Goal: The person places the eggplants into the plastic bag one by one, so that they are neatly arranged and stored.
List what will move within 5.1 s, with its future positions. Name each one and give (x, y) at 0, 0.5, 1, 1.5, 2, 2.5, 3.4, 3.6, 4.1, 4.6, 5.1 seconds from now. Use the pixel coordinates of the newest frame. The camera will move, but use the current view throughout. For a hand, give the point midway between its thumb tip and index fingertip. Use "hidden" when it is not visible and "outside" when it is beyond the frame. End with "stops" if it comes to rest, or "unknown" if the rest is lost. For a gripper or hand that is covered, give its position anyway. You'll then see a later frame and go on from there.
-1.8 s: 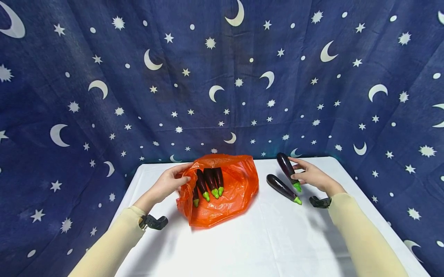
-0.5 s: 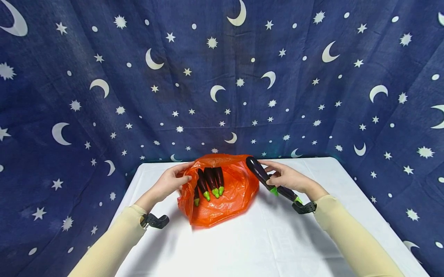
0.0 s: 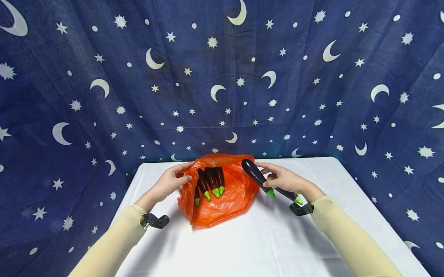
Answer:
dark purple eggplant with green stem: (257, 177) (255, 178) (252, 180) (246, 182) (240, 183) (232, 183) (228, 178) (227, 178) stops
right hand: (260, 176) (259, 177) (255, 180) (249, 182) (243, 182) (234, 181) (230, 174) stops

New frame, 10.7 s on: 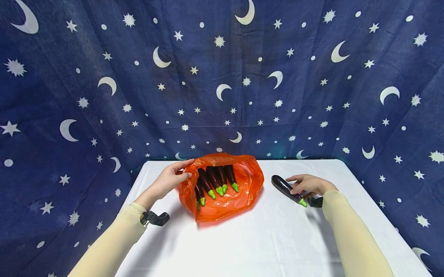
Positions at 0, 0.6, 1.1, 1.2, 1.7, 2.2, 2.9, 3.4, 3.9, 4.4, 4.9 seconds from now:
dark purple eggplant with green stem: (287, 189) (287, 190) (287, 190) (287, 190) (287, 190) (287, 189) (287, 189) (286, 186) (281, 179) (276, 179) (260, 180)
right hand: (292, 188) (292, 189) (292, 189) (292, 189) (292, 190) (292, 190) (292, 190) (289, 184) (285, 177) (280, 177) (263, 179)

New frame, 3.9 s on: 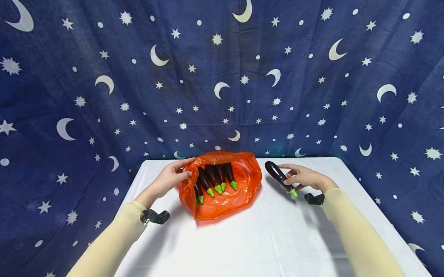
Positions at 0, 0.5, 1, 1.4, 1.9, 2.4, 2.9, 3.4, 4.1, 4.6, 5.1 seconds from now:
dark purple eggplant with green stem: (280, 177) (274, 177) (259, 178) (244, 179) (238, 176) stops
right hand: (283, 175) (278, 175) (261, 177) (246, 177) (237, 172) (236, 169) (241, 175) (241, 176) (244, 170) (253, 172) (266, 174)

